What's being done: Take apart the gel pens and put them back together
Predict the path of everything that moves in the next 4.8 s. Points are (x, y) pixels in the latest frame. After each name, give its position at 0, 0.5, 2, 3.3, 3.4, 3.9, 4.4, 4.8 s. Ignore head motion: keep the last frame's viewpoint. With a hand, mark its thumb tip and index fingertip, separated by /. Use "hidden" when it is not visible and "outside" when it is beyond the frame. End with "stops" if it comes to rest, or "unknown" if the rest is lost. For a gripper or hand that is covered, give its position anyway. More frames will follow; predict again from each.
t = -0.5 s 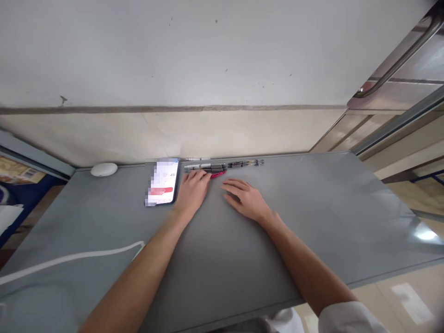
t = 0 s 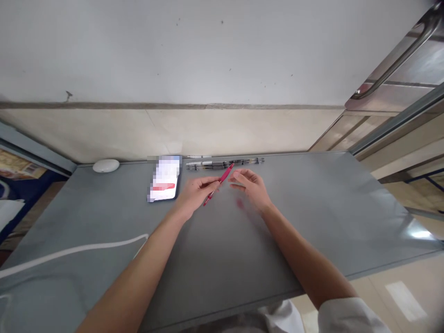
red pen's clear front barrel: (212, 193) (222, 195) (221, 193) (223, 195) (221, 194) (222, 194) (222, 197) (219, 194)
left hand: (220, 183)/(222, 181) (229, 185)/(231, 187) (229, 190)/(230, 188) (232, 194)/(233, 192) (231, 193)/(232, 191) (230, 192)/(232, 192) (230, 192)/(232, 197) (229, 191)/(230, 192)
right hand: (237, 174)/(234, 174) (239, 165)/(241, 164) (236, 168)/(239, 167) stops

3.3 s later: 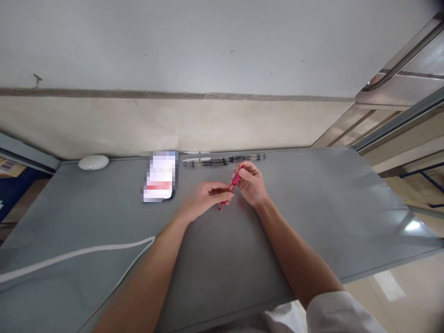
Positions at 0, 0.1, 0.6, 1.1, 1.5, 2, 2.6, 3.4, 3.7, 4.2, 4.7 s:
red pen's clear front barrel: (225, 199) (223, 197) (223, 198) (224, 202) (220, 198) (219, 197) (219, 197) (220, 198) (223, 199) (221, 201) (221, 207)
right hand: (239, 171)/(241, 168) (239, 171)/(242, 168) (239, 170)/(242, 167) (238, 171)/(239, 167) (238, 171)/(241, 168) (238, 170)/(241, 167) (238, 170)/(241, 167) (237, 169)/(239, 166) (239, 169)/(239, 164) (237, 170)/(237, 165) (242, 163)/(243, 159)

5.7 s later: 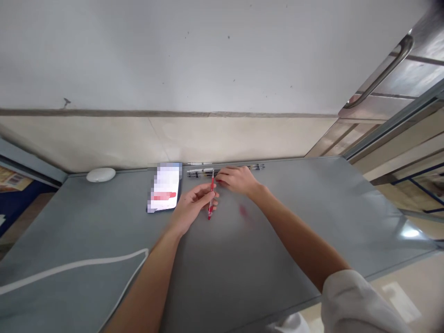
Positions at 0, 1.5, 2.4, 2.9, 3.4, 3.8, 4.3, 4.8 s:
red pen's clear front barrel: (211, 206) (213, 207) (227, 209) (223, 218) (215, 197) (212, 199) (220, 201) (217, 199)
red ink refill: (212, 188) (216, 188) (236, 199) (244, 190) (250, 195) (248, 198) (246, 195) (245, 195)
left hand: (215, 192)/(217, 187) (218, 193)/(219, 188) (237, 207)/(237, 201) (232, 210)/(233, 208) (215, 192)/(214, 184) (210, 192)/(209, 183) (218, 198)/(217, 189) (218, 197)/(214, 187)
right hand: (223, 178)/(218, 181) (234, 175)/(226, 177) (244, 193)/(245, 188) (256, 177)/(258, 175) (253, 184)/(251, 181) (251, 188)/(248, 186) stops

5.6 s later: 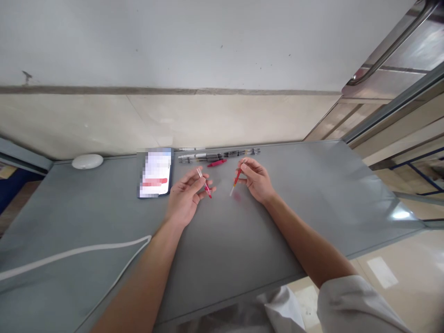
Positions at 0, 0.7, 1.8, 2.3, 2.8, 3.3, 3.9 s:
red ink refill: (237, 177) (237, 178) (237, 158) (224, 170) (219, 173) (212, 173) (201, 167)
left hand: (206, 180)/(202, 170) (207, 180)/(203, 171) (221, 181)/(225, 174) (220, 180)/(224, 176) (217, 180)/(219, 175) (212, 179)/(214, 174) (203, 175)/(204, 172)
right hand: (243, 166)/(242, 164) (242, 167)/(241, 165) (251, 145)/(252, 145) (236, 158)/(238, 158) (228, 162)/(231, 162) (221, 163)/(224, 162) (219, 160)/(213, 164)

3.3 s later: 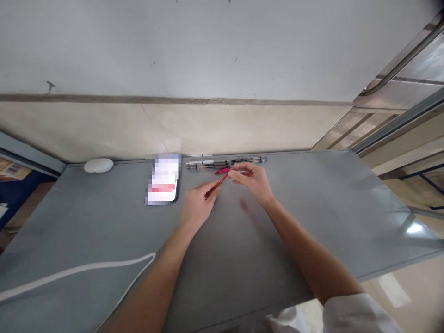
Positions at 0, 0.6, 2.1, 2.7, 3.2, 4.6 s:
red pen's clear front barrel: (212, 191) (208, 191) (213, 193) (214, 193) (213, 193) (221, 183)
red pen's opaque rear barrel: (223, 171) (220, 170) (239, 184) (251, 167) (251, 167) (241, 171)
red ink refill: (221, 182) (210, 175) (214, 177) (225, 184) (225, 185) hidden
left hand: (221, 188)/(222, 183) (212, 184)/(213, 181) (217, 186)/(217, 175) (220, 195)/(229, 187) (220, 195)/(227, 187) (231, 184)/(232, 187)
right hand: (231, 173)/(233, 171) (227, 168)/(220, 172) (241, 182)/(241, 176) (256, 163)/(261, 161) (257, 163)/(261, 161) (245, 167)/(248, 166)

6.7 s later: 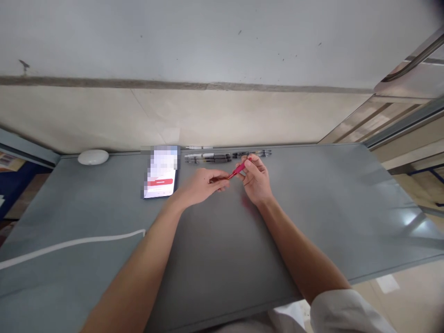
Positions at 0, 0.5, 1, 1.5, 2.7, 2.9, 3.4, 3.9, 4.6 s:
red pen's clear front barrel: (219, 180) (222, 189) (224, 190) (224, 182) (225, 186) (227, 192) (224, 186) (229, 195) (227, 193)
red pen's opaque rear barrel: (239, 168) (242, 174) (241, 172) (244, 169) (245, 171) (246, 172) (242, 170) (246, 177) (246, 174)
left hand: (230, 182)/(232, 186) (233, 186)/(233, 194) (233, 185)/(233, 194) (235, 183)/(234, 188) (236, 184)/(237, 191) (237, 186)/(239, 195) (235, 184)/(236, 182) (237, 190)/(238, 199) (237, 188)/(237, 195)

